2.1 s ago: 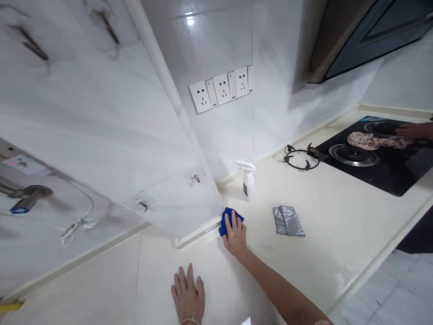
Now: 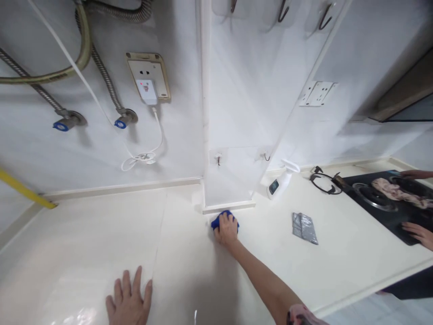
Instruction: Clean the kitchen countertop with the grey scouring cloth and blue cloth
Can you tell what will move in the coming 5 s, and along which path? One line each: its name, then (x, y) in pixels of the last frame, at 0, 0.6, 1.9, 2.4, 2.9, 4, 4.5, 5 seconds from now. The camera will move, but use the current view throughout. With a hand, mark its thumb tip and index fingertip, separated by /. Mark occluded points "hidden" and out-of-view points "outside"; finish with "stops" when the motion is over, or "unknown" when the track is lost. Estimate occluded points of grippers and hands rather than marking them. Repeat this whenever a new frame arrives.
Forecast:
blue cloth: (224, 222) (244, 225) (245, 227) (217, 227) (220, 251) (180, 255) (204, 270) (236, 271)
right hand: (215, 230)/(218, 219) (242, 223)/(244, 216) (241, 224)/(243, 215) (210, 238)/(208, 224) (225, 259)/(215, 246) (175, 269)/(177, 241) (204, 283)/(204, 255) (245, 258)/(234, 263)

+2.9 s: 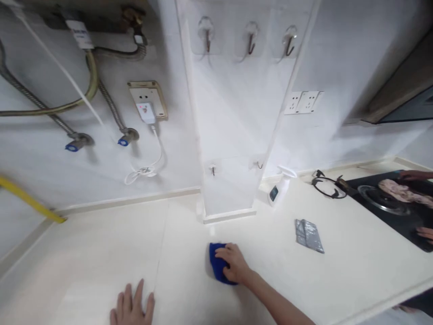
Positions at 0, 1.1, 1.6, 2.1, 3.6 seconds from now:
blue cloth: (221, 263) (180, 268) (205, 283) (237, 284) (202, 280)
right hand: (226, 271)/(215, 258) (176, 282)/(177, 253) (205, 298)/(204, 267) (245, 269)/(234, 275) (213, 270)/(213, 276)

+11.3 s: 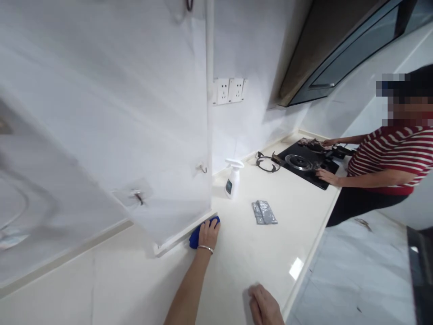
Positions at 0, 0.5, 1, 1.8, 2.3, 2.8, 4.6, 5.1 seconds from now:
blue cloth: (202, 232) (176, 281) outside outside (203, 294) (200, 250) (132, 258) (131, 247)
left hand: (214, 228)/(222, 224) (186, 272)/(193, 263) outside outside outside outside unknown
right hand: (256, 297)/(248, 294) (258, 297)/(251, 295) (234, 309)/(230, 304) (205, 294)/(204, 286) (205, 320)/(195, 295) (189, 259)/(196, 240) (119, 282)/(123, 263) (125, 266)/(124, 247)

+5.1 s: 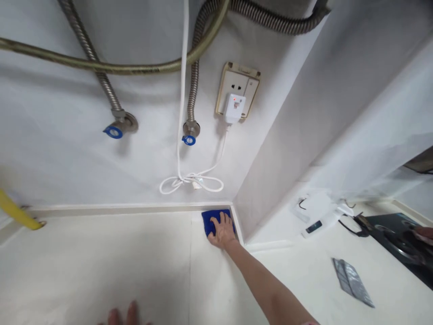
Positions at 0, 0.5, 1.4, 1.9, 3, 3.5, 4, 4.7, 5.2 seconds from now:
blue cloth: (217, 223) (231, 299) (243, 324) outside outside outside outside outside (230, 316)
right hand: (210, 235)/(211, 219) outside/(223, 293) (257, 316)/(252, 305) (273, 324)/(267, 318) outside outside (285, 322)/outside outside outside

